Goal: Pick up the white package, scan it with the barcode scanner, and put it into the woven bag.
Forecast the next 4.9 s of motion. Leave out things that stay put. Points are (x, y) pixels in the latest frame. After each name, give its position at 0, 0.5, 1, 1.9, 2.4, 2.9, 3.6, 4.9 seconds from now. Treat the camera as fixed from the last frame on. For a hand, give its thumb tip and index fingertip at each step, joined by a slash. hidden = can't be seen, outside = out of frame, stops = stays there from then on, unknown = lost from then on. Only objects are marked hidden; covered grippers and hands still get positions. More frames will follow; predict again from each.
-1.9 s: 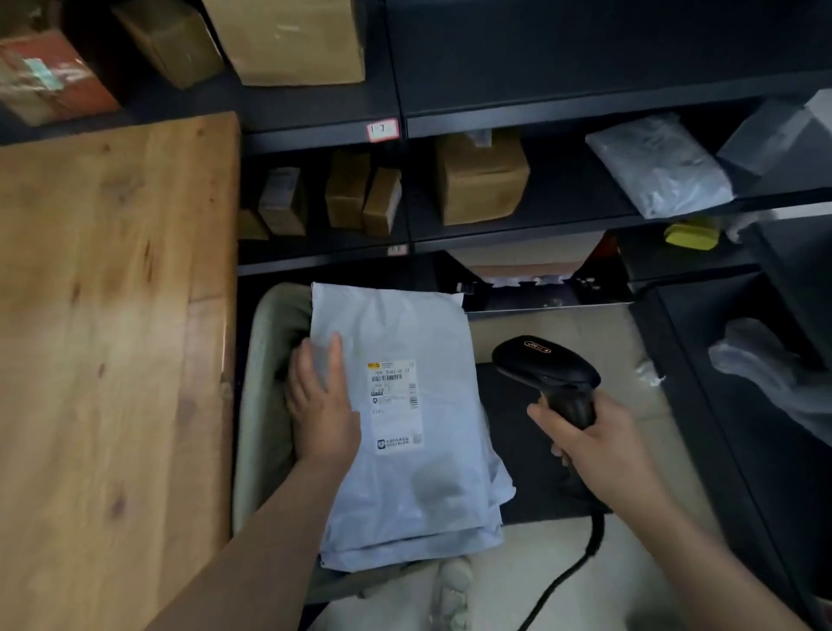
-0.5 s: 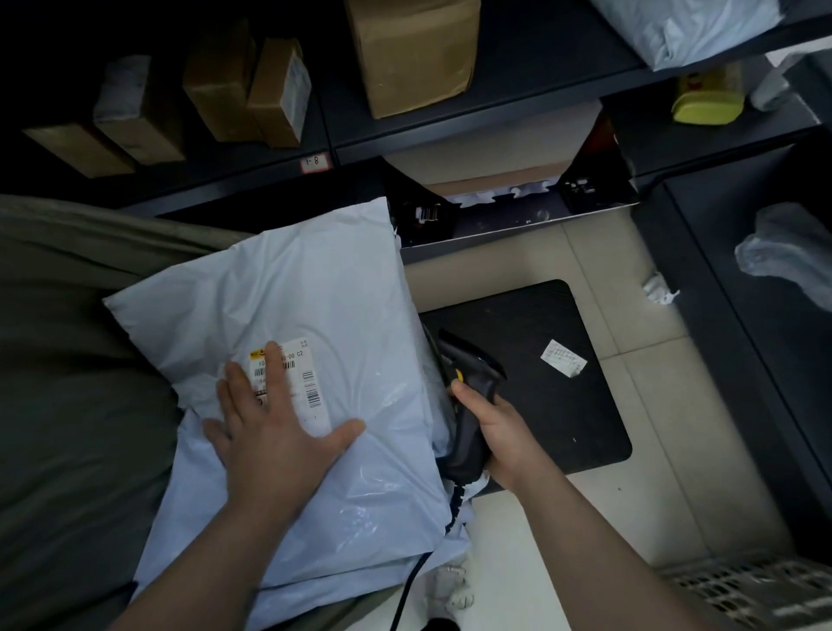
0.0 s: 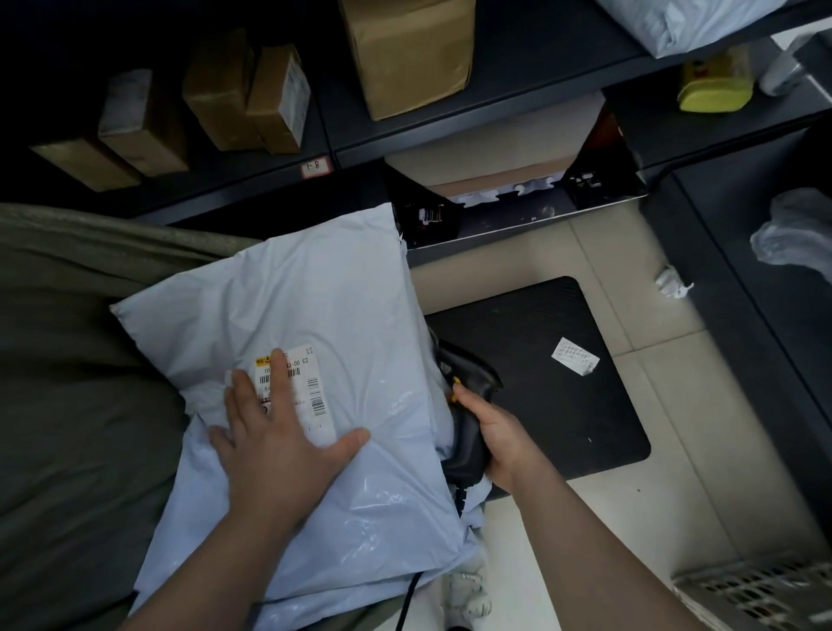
black barcode scanner: (469, 406) (513, 392) (541, 377) (513, 373) hidden hidden hidden hidden
white package: (318, 397) (311, 405) (357, 422) (364, 433) (175, 503) stops
left hand: (369, 428)/(270, 348) (357, 422)/(264, 354) (377, 448)/(343, 359) (355, 429)/(344, 384) unknown
right hand: (449, 389)/(438, 399) (490, 370)/(482, 376) (512, 359)/(497, 363) (469, 386)/(492, 404) unknown

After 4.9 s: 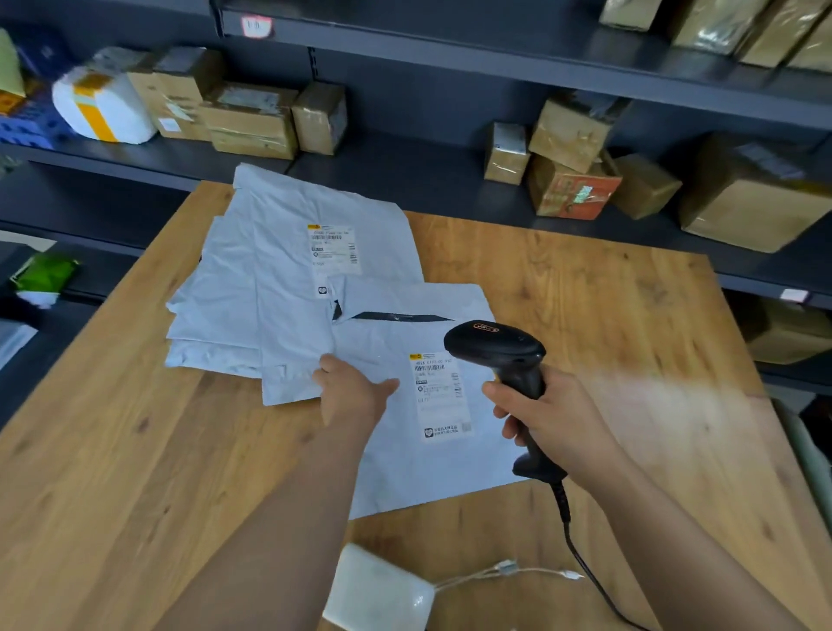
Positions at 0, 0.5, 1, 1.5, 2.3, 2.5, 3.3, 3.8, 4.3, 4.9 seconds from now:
black barcode scanner: (514, 373) (581, 425) (643, 473) (755, 511) outside outside outside outside (730, 403) (580, 364)
white package with black strip: (426, 393) (452, 418) (462, 440) (515, 461) outside outside outside outside stops
white package: (318, 267) (318, 267) (318, 267) (318, 267) (318, 267) (318, 267) (318, 267) (318, 267) (318, 267) (356, 294)
left hand: (396, 379)/(334, 366) (430, 407)/(434, 390) (464, 441)/(458, 412) (512, 458)/(510, 425) outside outside (796, 511)/(774, 500) outside (437, 378)/(395, 355) (375, 375)/(347, 368)
right hand: (487, 385)/(494, 392) (556, 438)/(565, 448) (613, 486)/(641, 518) (715, 522)/(741, 558) outside outside outside outside (696, 421)/(724, 450) (554, 378)/(569, 398)

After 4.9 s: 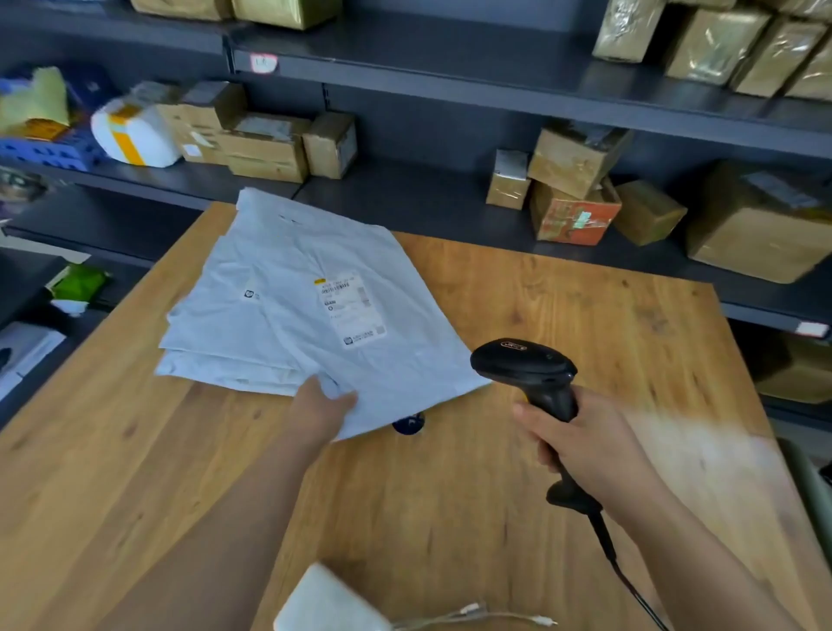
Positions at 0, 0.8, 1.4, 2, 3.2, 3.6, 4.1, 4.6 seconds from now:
black barcode scanner: (543, 390) (604, 429) (638, 500) (680, 554) outside outside outside outside
white package: (354, 312) (489, 465) (481, 479) (491, 485) outside outside outside (831, 614)
left hand: (353, 392)/(328, 385) (466, 406)/(450, 403) (469, 442)/(475, 428) (484, 465)/(488, 437) outside outside outside (829, 547)/(795, 543)
right hand: (516, 404)/(532, 425) (576, 438)/(594, 459) (608, 510)/(625, 538) (643, 567)/(672, 607) outside outside outside outside

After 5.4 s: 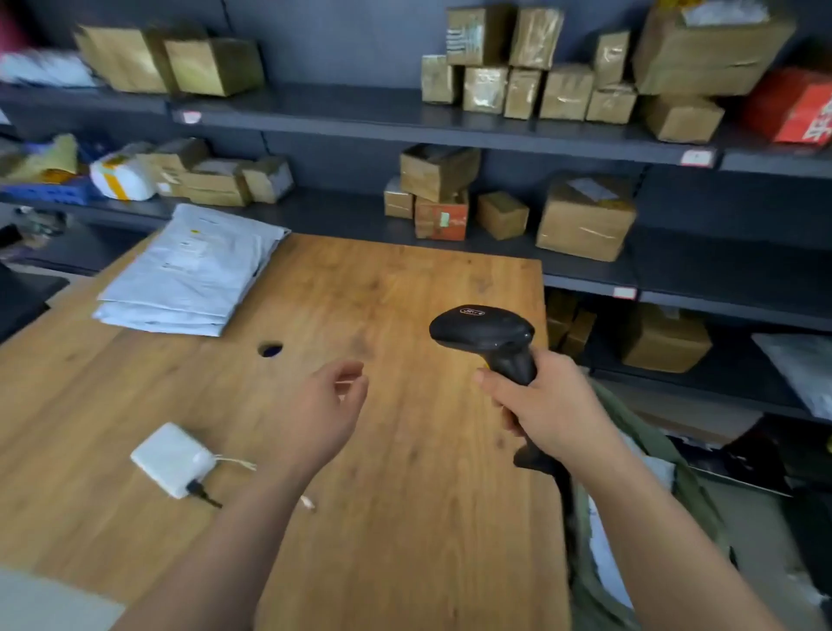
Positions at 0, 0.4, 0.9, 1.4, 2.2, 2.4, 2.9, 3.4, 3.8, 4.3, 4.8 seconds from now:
black barcode scanner: (502, 355) (296, 303) (261, 281) (269, 290) (275, 297) (279, 294) (290, 306) (314, 307) (448, 331) (760, 453) outside
white package: (192, 263) (192, 263) (192, 263) (193, 255) (251, 340) (250, 330) (256, 312) (255, 316) (335, 326) (596, 436) (683, 501)
left hand: (362, 374)/(364, 366) (192, 326)/(195, 321) (164, 298)/(142, 292) (193, 311)/(196, 303) (240, 313)/(232, 325) (241, 302)/(250, 321) (248, 309)/(261, 317) (251, 310)/(270, 319) (329, 313)/(341, 314) (555, 394)/(558, 392) (632, 469)/(625, 470)
right hand: (477, 369)/(492, 386) (273, 317)/(292, 334) (244, 294)/(260, 306) (253, 299)/(264, 307) (260, 305)/(268, 315) (263, 303)/(271, 314) (269, 316)/(284, 331) (294, 317)/(309, 332) (423, 336)/(436, 359) (720, 453)/(739, 489) (827, 486)/outside

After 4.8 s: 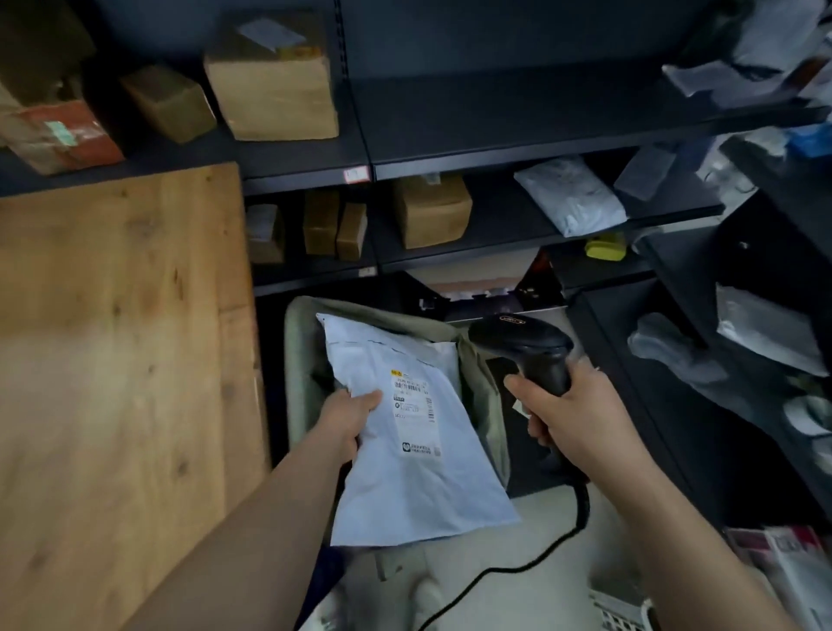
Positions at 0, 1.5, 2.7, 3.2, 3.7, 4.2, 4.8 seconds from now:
black barcode scanner: (538, 364) outside outside outside outside outside outside
white package: (410, 432) outside hidden hidden hidden hidden hidden
left hand: (381, 398)/(381, 397) outside outside outside outside outside outside
right hand: (508, 375)/(527, 398) outside outside outside outside outside outside

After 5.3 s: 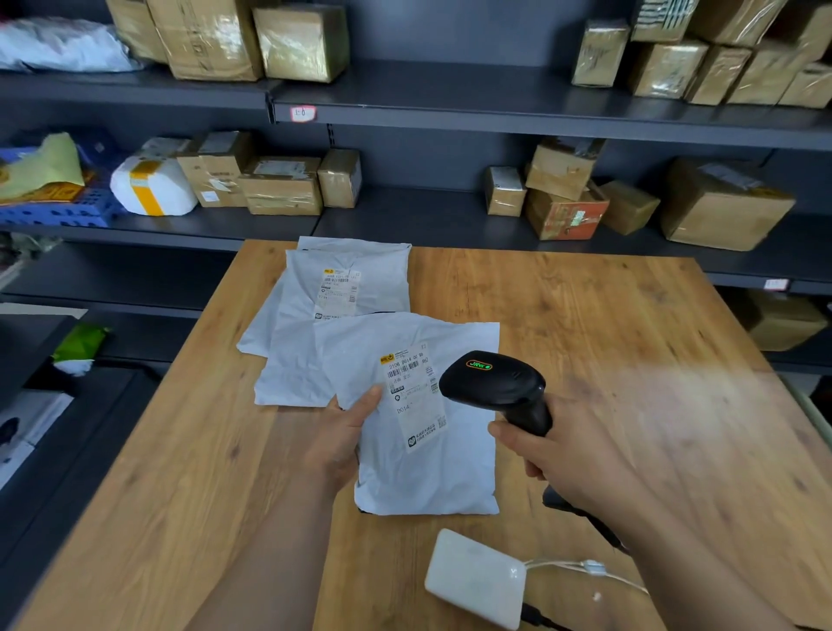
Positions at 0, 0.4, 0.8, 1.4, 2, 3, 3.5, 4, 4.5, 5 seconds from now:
black barcode scanner: (512, 401) (531, 400) (690, 411) outside outside outside outside outside (764, 421) (598, 367)
white package: (419, 410) (416, 410) (495, 385) outside outside outside outside outside outside hidden
left hand: (384, 387)/(384, 379) (380, 386)/(384, 376) (461, 358)/(463, 346) (789, 434)/(764, 416) outside (827, 494)/(800, 483) outside outside/(789, 456) (526, 471)/(493, 444) (408, 416)/(393, 392)
right hand: (492, 424)/(526, 441) (510, 421)/(528, 428) (658, 420)/(675, 437) outside outside outside outside outside (746, 450)/(759, 459) (582, 383)/(596, 396)

